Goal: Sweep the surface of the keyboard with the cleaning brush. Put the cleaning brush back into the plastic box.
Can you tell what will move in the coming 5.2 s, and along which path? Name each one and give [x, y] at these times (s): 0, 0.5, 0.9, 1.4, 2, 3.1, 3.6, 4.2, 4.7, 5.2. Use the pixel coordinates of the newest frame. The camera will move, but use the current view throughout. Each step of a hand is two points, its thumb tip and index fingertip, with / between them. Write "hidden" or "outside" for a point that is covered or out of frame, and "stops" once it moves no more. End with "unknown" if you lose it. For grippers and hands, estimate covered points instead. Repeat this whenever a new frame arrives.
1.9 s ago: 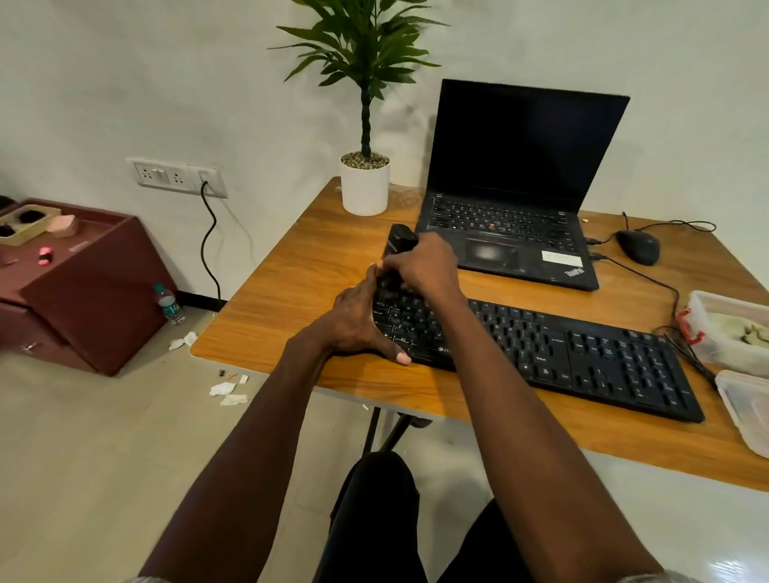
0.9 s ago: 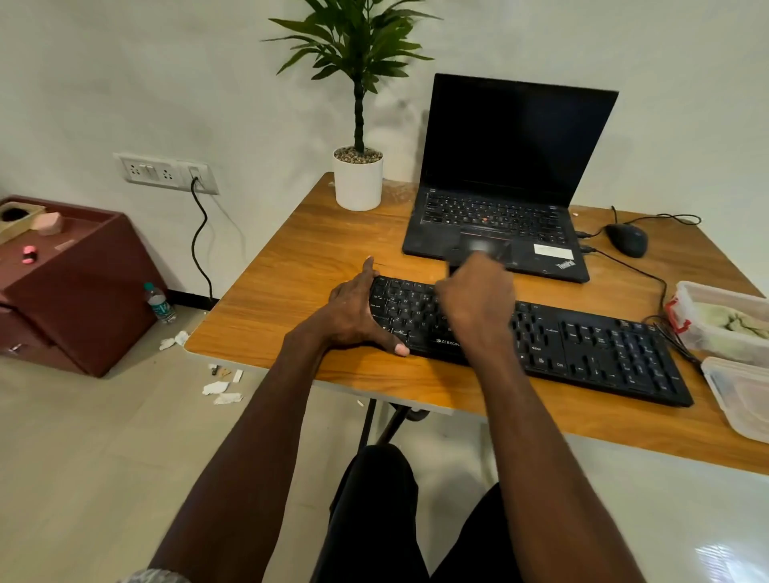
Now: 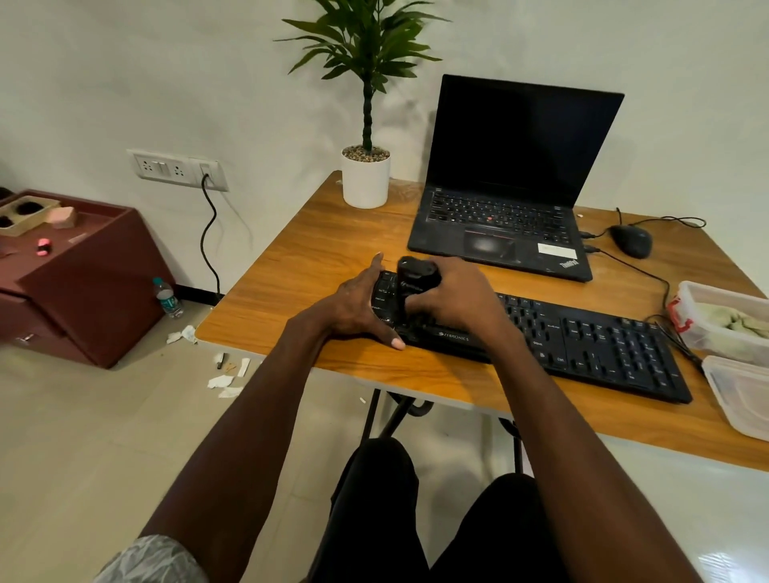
black cleaning brush: [413, 284] [407, 265] [399, 246] [402, 248] [397, 275] [554, 312] [682, 349] outside outside outside
left hand: [405, 346]/[380, 254] [389, 341]/[369, 257] [386, 339]/[366, 259] [384, 338]/[360, 261] [392, 338]/[371, 260] [510, 358]/[509, 272] [564, 380]/[560, 290] [718, 378]/[711, 315] [737, 400]/[743, 358] [729, 379]/[721, 331]
right hand: [406, 301]/[414, 283] [401, 281]/[409, 263] [392, 261]/[401, 246] [401, 263]/[408, 246] [391, 293]/[400, 280] [528, 318]/[546, 304] [642, 344]/[660, 338] outside outside outside

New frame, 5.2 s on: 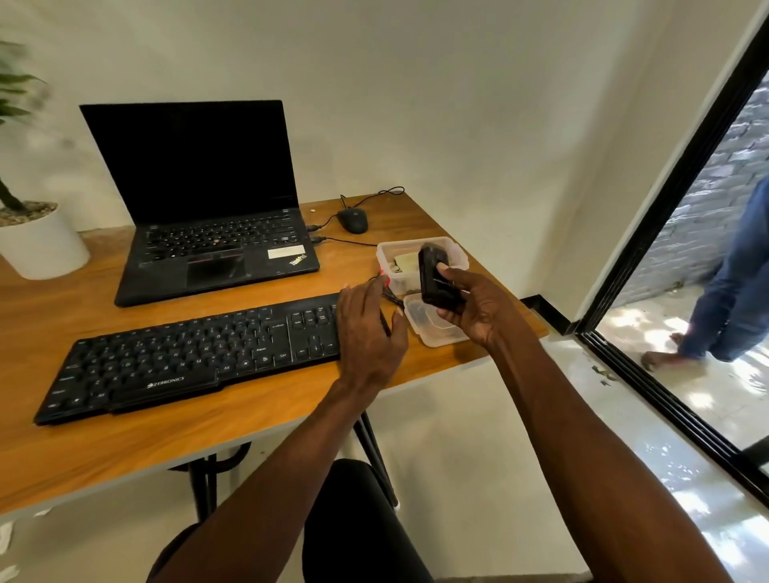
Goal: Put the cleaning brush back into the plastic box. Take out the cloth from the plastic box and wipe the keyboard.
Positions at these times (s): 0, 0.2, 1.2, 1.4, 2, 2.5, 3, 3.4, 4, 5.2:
black cleaning brush: [437, 278] [407, 286] [382, 297] [416, 285] [458, 305] stops
pale yellow cloth: [407, 263] [407, 263] [407, 263] [407, 263] [407, 263] [407, 263] [403, 260] [399, 247] [317, 272] [205, 311]
left hand: [398, 313]/[381, 278] [382, 308]/[362, 275] [344, 316]/[335, 285] [359, 316]/[352, 283] [405, 319]/[401, 286] [379, 255]/[372, 246] [388, 259]/[379, 266] [387, 259]/[376, 264] [248, 269]/[246, 259] [61, 362]/[66, 357]
right hand: [438, 271]/[439, 276] [405, 282]/[403, 273] [368, 285]/[368, 275] [403, 283]/[404, 267] [447, 297]/[435, 291] [426, 244]/[422, 243] [416, 255]/[409, 247] [425, 233]/[416, 230] [331, 255]/[312, 249] [217, 309]/[222, 306]

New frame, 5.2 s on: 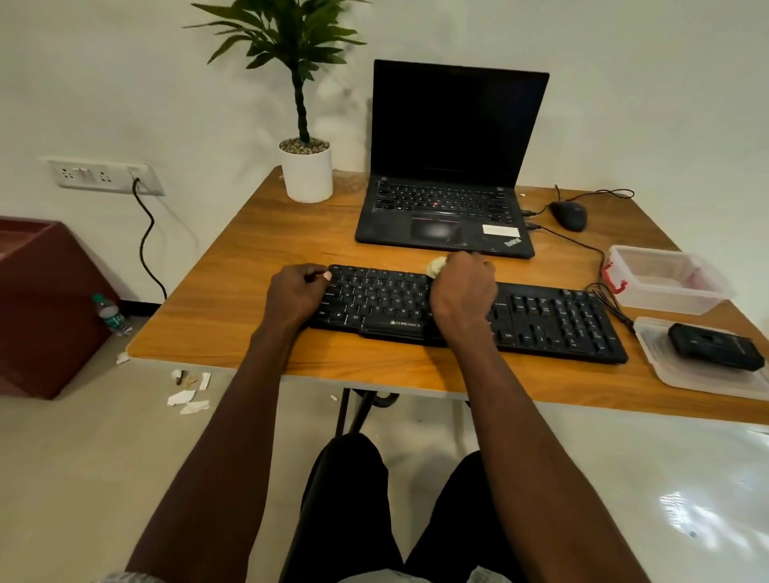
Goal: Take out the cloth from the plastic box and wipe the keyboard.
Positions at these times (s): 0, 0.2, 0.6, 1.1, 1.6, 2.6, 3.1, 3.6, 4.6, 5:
pale yellow cloth: [437, 267] [365, 274] [377, 267] [392, 259] [423, 264] [403, 270] [340, 268] [326, 290] [413, 306] [428, 306]
right hand: [454, 268]/[454, 267] [378, 268]/[370, 264] [401, 266]/[404, 268] [401, 264]/[400, 265] [435, 275]/[438, 265] [420, 281]/[420, 263] [353, 284]/[343, 271] [338, 317]/[319, 295] [431, 326]/[426, 298] [445, 328]/[433, 300]

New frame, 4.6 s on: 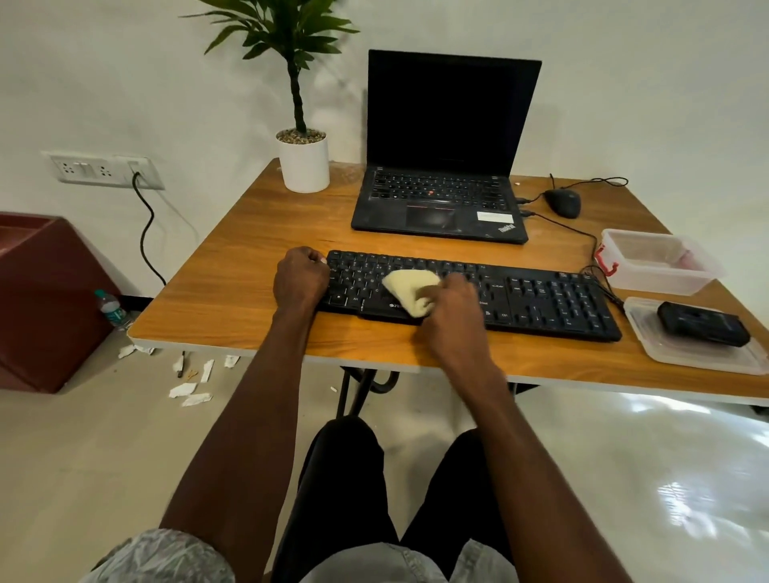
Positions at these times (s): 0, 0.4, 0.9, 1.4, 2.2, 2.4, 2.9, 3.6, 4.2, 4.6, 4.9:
pale yellow cloth: [410, 290] [425, 290] [489, 280] [529, 276] [492, 268] [505, 262] [458, 265] [481, 293] [502, 299] [535, 302] [554, 299]
left hand: [317, 262]/[324, 263] [320, 260]/[323, 264] [421, 272]/[425, 261] [428, 284]/[433, 283] [461, 284]/[460, 281] [459, 288]/[456, 286] [455, 282]/[449, 287] [454, 291]/[447, 289] [450, 287]/[445, 288] [478, 293]/[479, 292] [513, 307]/[514, 305]
right hand: [428, 308]/[422, 282] [442, 310]/[430, 283] [509, 297]/[510, 277] [551, 288]/[556, 273] [511, 280]/[500, 262] [519, 274]/[515, 257] [476, 280]/[457, 272] [509, 308]/[486, 292] [516, 322]/[507, 299] [553, 325]/[541, 301] [566, 328]/[553, 302]

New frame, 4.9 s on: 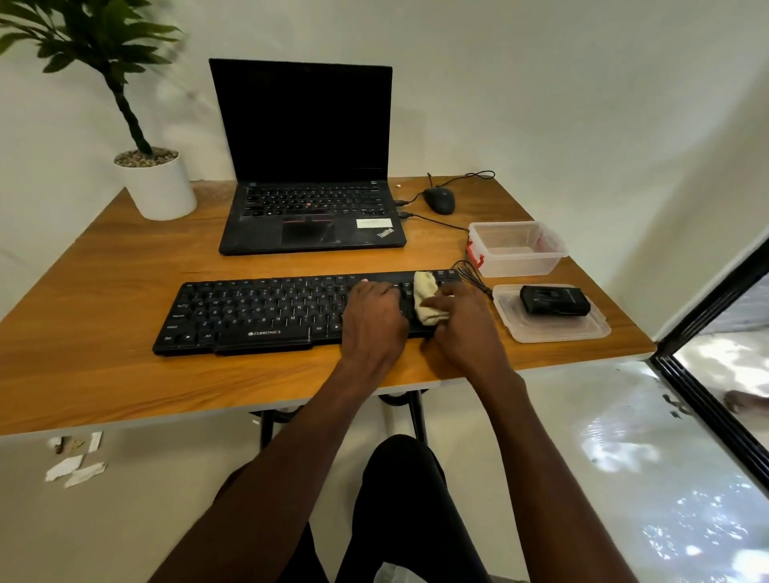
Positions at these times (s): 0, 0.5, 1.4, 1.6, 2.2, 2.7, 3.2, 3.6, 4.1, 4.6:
pale yellow cloth: [428, 298] [454, 274] [424, 266] [403, 271] [418, 267] [440, 299] [463, 296] [445, 295] [356, 297] [325, 310]
left hand: [391, 312]/[394, 310] [405, 300]/[397, 299] [408, 301]/[397, 293] [408, 302]/[397, 293] [408, 300]/[397, 290] [406, 299]/[395, 290] [406, 297]/[398, 290] [373, 303]/[369, 299] [337, 314]/[334, 301] [311, 311]/[302, 287]
right hand: [441, 324]/[429, 301] [478, 288]/[475, 272] [443, 281]/[432, 262] [415, 291]/[406, 271] [428, 286]/[416, 268] [469, 305]/[445, 293] [479, 317]/[472, 294] [453, 316]/[448, 293] [362, 331]/[351, 300] [346, 340]/[326, 308]

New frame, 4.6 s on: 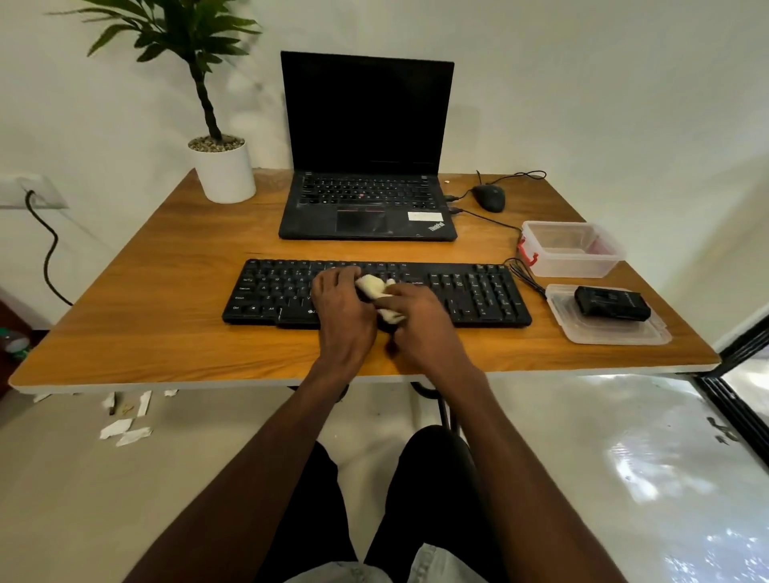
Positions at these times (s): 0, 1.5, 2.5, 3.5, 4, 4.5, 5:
pale yellow cloth: [380, 296] [333, 294] [278, 286] [396, 290] [465, 293] [502, 288] [453, 297]
left hand: [364, 296]/[357, 273] [348, 350]/[346, 337] [345, 346]/[340, 334] [348, 349]/[337, 345] [375, 340]/[357, 325] [374, 350]/[356, 324] [383, 347]/[366, 319]
right hand: [398, 326]/[380, 294] [350, 312]/[330, 291] [311, 293]/[276, 290] [423, 311]/[406, 284] [489, 314]/[480, 290] [527, 310]/[522, 289] [468, 321]/[455, 296]

